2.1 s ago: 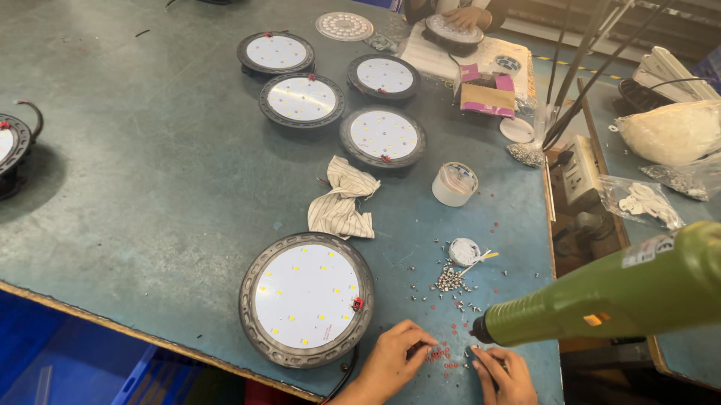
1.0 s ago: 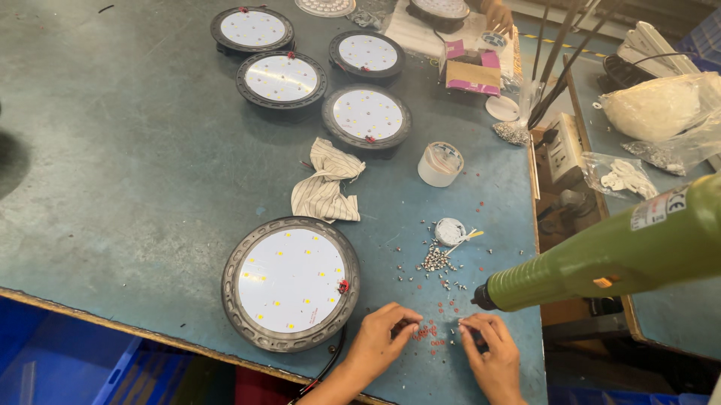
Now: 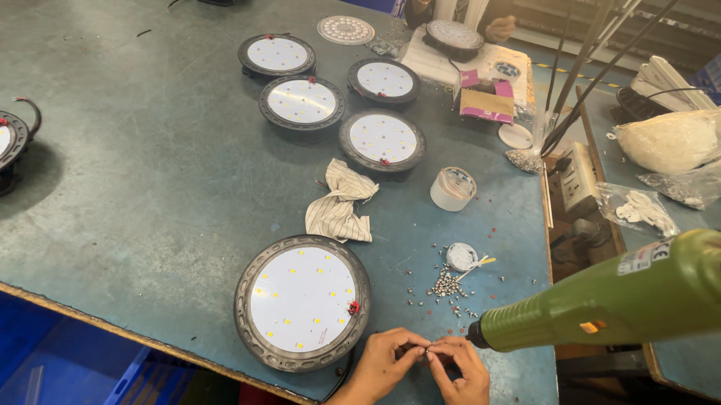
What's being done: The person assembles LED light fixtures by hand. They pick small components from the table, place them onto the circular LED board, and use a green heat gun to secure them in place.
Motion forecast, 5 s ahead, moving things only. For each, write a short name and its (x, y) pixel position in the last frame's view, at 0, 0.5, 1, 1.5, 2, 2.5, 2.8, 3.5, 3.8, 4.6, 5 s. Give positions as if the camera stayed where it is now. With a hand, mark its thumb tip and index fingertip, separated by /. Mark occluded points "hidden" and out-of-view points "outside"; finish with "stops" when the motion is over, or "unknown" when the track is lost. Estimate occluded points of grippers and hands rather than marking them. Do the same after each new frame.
small silver screw: hidden hidden hidden hidden hidden (464, 348) (474, 348) (453, 350) (422, 349) (425, 350) hidden
left hand: (421, 351)/(425, 343) (420, 348)/(429, 340) (430, 384)/(453, 371) (432, 382)/(437, 374) (434, 363)/(439, 354) (422, 362)/(429, 356) (421, 358)/(426, 351) (420, 352)/(425, 344) (416, 350)/(421, 345) (418, 360)/(425, 345) (422, 384)/(445, 371)
right hand: (430, 356)/(433, 348) (432, 350)/(440, 342) (407, 267)/(404, 259) (419, 272)/(418, 258) (475, 365)/(478, 349) (467, 359)/(467, 344) (478, 357)/(479, 347) (455, 356)/(457, 347) (427, 357)/(426, 352) (431, 355)/(434, 346) (415, 272)/(417, 267)

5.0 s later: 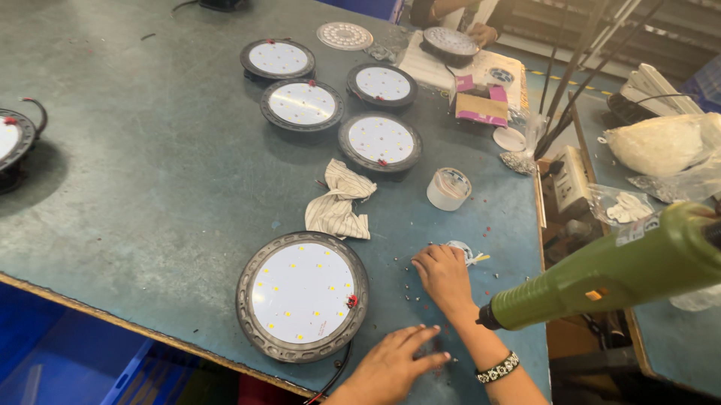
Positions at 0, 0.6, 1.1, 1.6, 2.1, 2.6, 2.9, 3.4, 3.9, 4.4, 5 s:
small silver screw: hidden hidden hidden hidden (422, 293) (416, 350) (414, 347) (411, 345) (413, 346) (417, 339) (419, 302)
small red washer: hidden hidden hidden (418, 350) (416, 351) (413, 345) (412, 345) (409, 344) (412, 346) (416, 339) (419, 302)
left hand: (421, 371)/(443, 359) (415, 374)/(417, 370) (418, 356)/(421, 350) (412, 355)/(416, 347) (411, 356)/(415, 348) (408, 348)/(409, 341) (406, 346)/(409, 343) (404, 347)/(407, 345) (407, 351)/(409, 344) (410, 357)/(415, 337) (411, 365)/(415, 352)
right hand: (414, 264)/(416, 260) (457, 294)/(459, 287) (425, 300)/(426, 293) (420, 301)/(424, 287) (424, 298)/(424, 290) (421, 358)/(422, 352) (418, 355)/(419, 348) (417, 355)/(417, 346) (417, 354)/(420, 346) (423, 347)/(423, 337) (422, 310)/(421, 301)

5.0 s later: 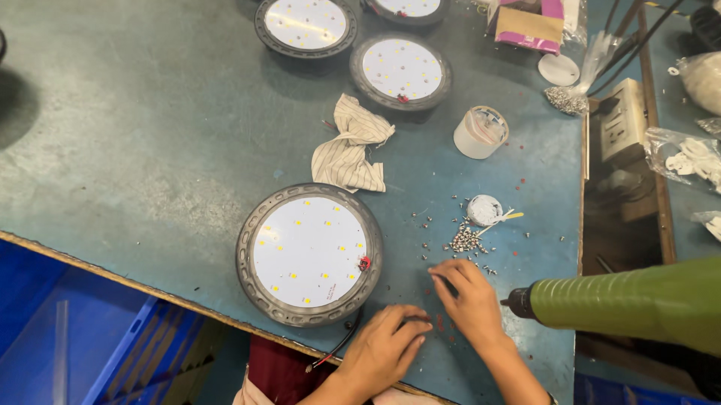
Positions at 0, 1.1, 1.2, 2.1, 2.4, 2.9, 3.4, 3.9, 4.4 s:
small silver screw: (431, 271) (410, 233) (416, 238) hidden hidden hidden hidden hidden hidden
small silver screw: hidden hidden hidden hidden hidden (457, 316) (438, 305) (439, 309) hidden
left hand: (421, 340)/(426, 328) (425, 319)/(423, 311) (425, 316)/(422, 308) (429, 324)/(435, 311) (435, 330)/(432, 327) (436, 300)/(439, 292) (432, 299)/(439, 298) (428, 309)/(440, 306) (432, 325)/(441, 307)
right hand: (435, 279)/(434, 270) (415, 244)/(414, 235) (422, 247)/(422, 237) (459, 280)/(459, 267) (478, 304)/(482, 291) (464, 320)/(463, 313) (443, 311)/(441, 306) (440, 314)/(446, 306) (464, 297)/(465, 290)

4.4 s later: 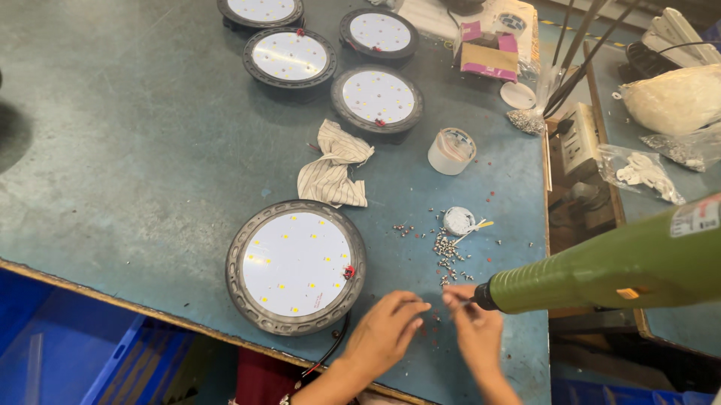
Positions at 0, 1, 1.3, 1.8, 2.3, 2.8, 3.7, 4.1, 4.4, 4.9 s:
small silver screw: hidden hidden (434, 319) (431, 309) (424, 314) (419, 322) hidden hidden (409, 320) (407, 324)
left hand: (417, 323)/(425, 307) (403, 334)/(408, 311) (398, 331)/(404, 312) (399, 324)/(394, 320) (404, 322)/(401, 317) (397, 326)/(394, 319) (401, 318)/(400, 316) (401, 320)/(400, 318) (404, 319)/(401, 316) (400, 324)/(399, 321)
right hand: (447, 299)/(448, 292) (455, 284)/(456, 277) (438, 327)/(443, 315) (432, 311)/(434, 304) (426, 319)/(427, 313) (420, 321)/(423, 320) (400, 321)/(403, 316) (404, 326)/(408, 321) (403, 322)/(407, 317) (406, 324)/(412, 321)

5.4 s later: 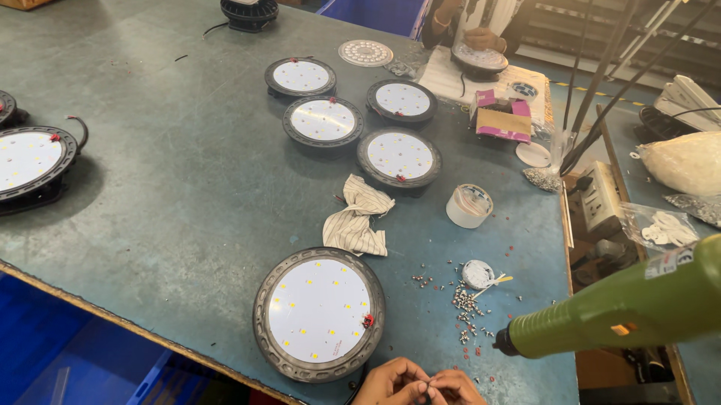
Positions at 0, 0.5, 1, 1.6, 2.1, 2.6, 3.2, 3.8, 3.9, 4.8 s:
small silver screw: (428, 384) (431, 375) (405, 261) hidden hidden hidden hidden hidden hidden hidden
small silver screw: hidden hidden hidden hidden (464, 337) (420, 387) (421, 378) (420, 380) (421, 381) (419, 315)
small red washer: hidden hidden hidden hidden (429, 382) (419, 376) (418, 375) (419, 377) (420, 378) (419, 315)
right hand: (430, 384)/(436, 381) (437, 380)/(439, 372) (408, 270)/(406, 264) (488, 344)/(488, 335) (467, 344)/(469, 336) (425, 394)/(425, 388) (425, 384)/(426, 378) (426, 386)/(427, 380) (426, 385)/(426, 379) (424, 322)/(423, 314)

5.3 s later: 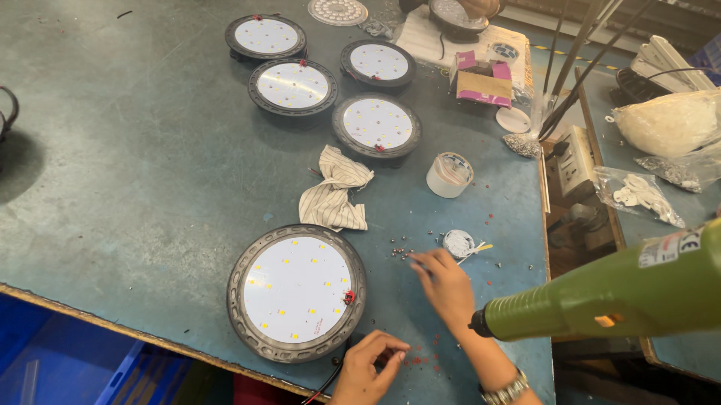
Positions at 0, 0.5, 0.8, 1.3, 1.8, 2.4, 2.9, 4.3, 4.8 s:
small silver screw: hidden hidden hidden (449, 316) (411, 350) (409, 350) (434, 322) hidden hidden
left hand: (399, 354)/(404, 348) (407, 360)/(410, 354) (403, 348)/(406, 341) (400, 346)/(400, 346) (403, 350)/(403, 345) (402, 353)/(408, 344) (413, 358)/(417, 339) (407, 364)/(415, 355) (409, 362)/(409, 358)
right hand: (415, 269)/(415, 257) (461, 327)/(463, 318) (481, 307)/(488, 299) (450, 322)/(455, 317) (414, 355)/(417, 350) (416, 356)/(418, 351) (440, 326)/(440, 323) (425, 271)/(428, 266) (444, 296)/(440, 291)

